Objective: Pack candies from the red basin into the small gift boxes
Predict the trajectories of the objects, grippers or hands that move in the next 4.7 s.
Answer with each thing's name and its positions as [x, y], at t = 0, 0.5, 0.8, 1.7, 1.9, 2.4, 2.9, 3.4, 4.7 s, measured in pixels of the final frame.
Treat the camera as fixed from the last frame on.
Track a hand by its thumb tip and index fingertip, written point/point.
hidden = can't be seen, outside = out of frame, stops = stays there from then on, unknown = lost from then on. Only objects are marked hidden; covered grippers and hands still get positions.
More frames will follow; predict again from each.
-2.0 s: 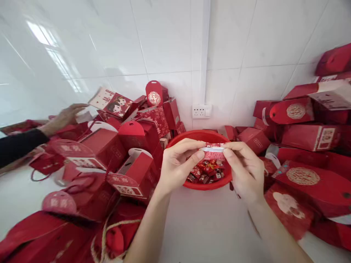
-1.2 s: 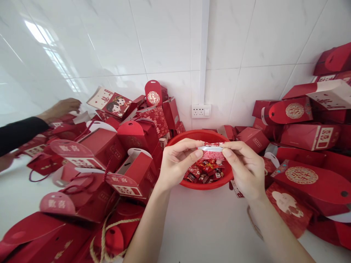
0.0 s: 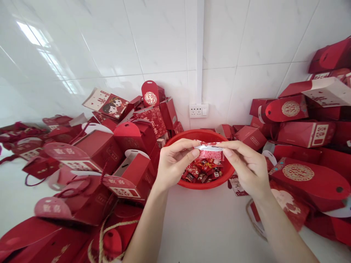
right hand: [224, 149]/[216, 148] [225, 149]/[216, 148] [225, 149]/[216, 149] [222, 151]/[218, 146] [218, 154]/[219, 146] stops

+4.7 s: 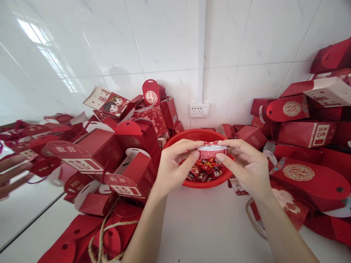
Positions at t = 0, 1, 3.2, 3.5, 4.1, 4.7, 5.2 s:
open red gift box with white handle: [132, 177] [132, 177] [125, 191] [107, 235] [73, 236] stops
red gift box with rope handle: [115, 234] [115, 234] outside outside hidden hidden hidden
left hand: [201, 152]/[206, 144] [78, 215]/[73, 195] outside unknown
right hand: [217, 154]/[218, 145] outside/[149, 199] [126, 214]/[150, 165] outside/[132, 202] [128, 233]/[130, 197] [147, 207]/[153, 193] [156, 206]/[159, 194]

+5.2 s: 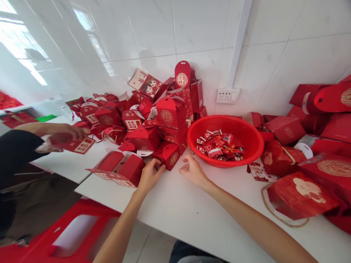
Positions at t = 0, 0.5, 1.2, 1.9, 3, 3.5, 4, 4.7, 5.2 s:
red plastic basin of candies: [225, 141] [225, 141] [225, 141] [225, 141] [227, 134] [219, 126] [219, 124] [225, 120] [221, 130]
red and yellow snack packet: hidden hidden hidden hidden hidden [214, 133] [214, 129] [229, 137] [239, 134]
left hand: [164, 167]/[161, 168] [184, 146]/[184, 146] [215, 147]/[216, 145] [230, 164]/[231, 145] [232, 148]/[231, 144] [215, 134]/[217, 133] [215, 125]/[213, 122] [226, 155]/[240, 148] [211, 153]/[214, 154]
right hand: [181, 171]/[183, 163] [176, 129]/[186, 109] [282, 136]/[291, 116] [277, 205]/[279, 166] [235, 168]/[232, 161] [222, 160]/[220, 154] [220, 155]/[220, 147] [236, 139]/[237, 133] [248, 137]/[252, 132]

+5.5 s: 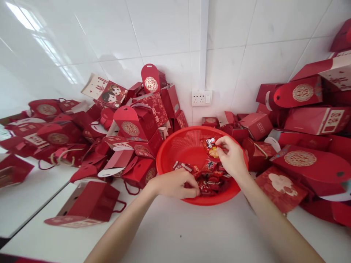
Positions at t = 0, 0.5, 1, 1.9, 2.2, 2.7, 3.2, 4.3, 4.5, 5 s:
red plastic basin of candies: [201, 164] [200, 172] [203, 172] [202, 181] stops
red and yellow snack packet: [212, 148] [205, 164] [205, 164] hidden hidden hidden hidden hidden hidden hidden
red candy packet with white dots: hidden hidden hidden [200, 161] [199, 163] [199, 165] [202, 165] [206, 173] [205, 168] [211, 166]
left hand: [194, 193]/[198, 202] [184, 202]/[191, 185] [180, 184]/[188, 177] [182, 194]/[189, 184] [184, 190]/[190, 183] [191, 168]/[191, 178] [186, 184]/[194, 174] [177, 167]/[184, 168] [177, 165]/[182, 166] [177, 165]/[181, 165]
right hand: [218, 149]/[216, 145] [200, 174]/[195, 161] [198, 194]/[193, 179] [201, 165]/[200, 165] [201, 166]/[199, 167] [202, 168]/[199, 167] [202, 165]/[203, 167] [208, 178]/[206, 172] [207, 173]/[203, 165] [214, 170]/[209, 167]

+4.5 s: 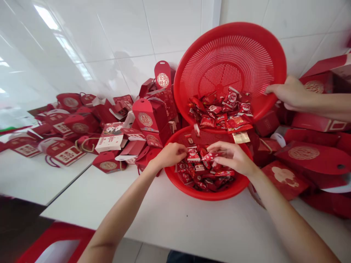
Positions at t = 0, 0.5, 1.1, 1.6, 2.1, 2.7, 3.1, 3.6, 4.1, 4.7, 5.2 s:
red candy packet with white dots: [211, 156] [217, 153] [217, 148] [218, 145] [228, 140] [228, 142] [228, 143] [228, 143] [229, 143] stops
red snack packet with cartoon print: hidden hidden hidden [194, 142] [195, 132] [200, 146] hidden hidden hidden hidden hidden
red and white candy packet: hidden hidden hidden hidden hidden hidden hidden hidden [206, 134] [204, 135] [193, 136]
left hand: [185, 154]/[189, 155] [185, 154]/[189, 155] [182, 149]/[188, 150] [191, 151]/[193, 139] [189, 132]/[189, 137] [201, 152]/[207, 144] [201, 145]/[203, 149] [207, 145]/[206, 142] [202, 135]/[207, 134] [205, 135]/[208, 133] [200, 169]/[213, 161]
right hand: [213, 159]/[209, 153] [219, 157]/[215, 154] [217, 152]/[215, 148] [216, 149]/[213, 140] [226, 143]/[227, 135] [224, 144]/[226, 138] [224, 143]/[227, 139] [225, 142]/[227, 138] [225, 141]/[227, 138] [228, 141]/[230, 138] [230, 141]/[231, 137]

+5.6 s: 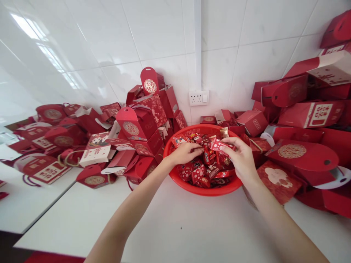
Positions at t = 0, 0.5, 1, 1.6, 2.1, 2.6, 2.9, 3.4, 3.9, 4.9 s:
red candy packet with white dots: [220, 145] [221, 145] [224, 144] [226, 144] [226, 142] [229, 142] [230, 143] [227, 141] stops
red and white candy packet: [181, 141] [190, 136] [183, 145] stops
red candy packet with white edges: hidden hidden hidden hidden hidden hidden [213, 144] [207, 136] [205, 139] [210, 140]
left hand: [202, 151]/[203, 155] [192, 132]/[195, 131] [213, 177]/[216, 165] [198, 150]/[201, 152] [215, 171]/[216, 168] [214, 154]/[217, 154] [207, 142]/[209, 144] [203, 134]/[204, 134] [198, 136]/[199, 138] [210, 162]/[208, 161]
right hand: [220, 145]/[222, 141] [221, 144]/[223, 140] [226, 143]/[229, 138] [227, 143]/[230, 138] [229, 142]/[233, 138] [232, 142]/[235, 138] [232, 141]/[235, 138] [225, 143]/[227, 138] [228, 142]/[228, 135] [229, 142]/[233, 137]

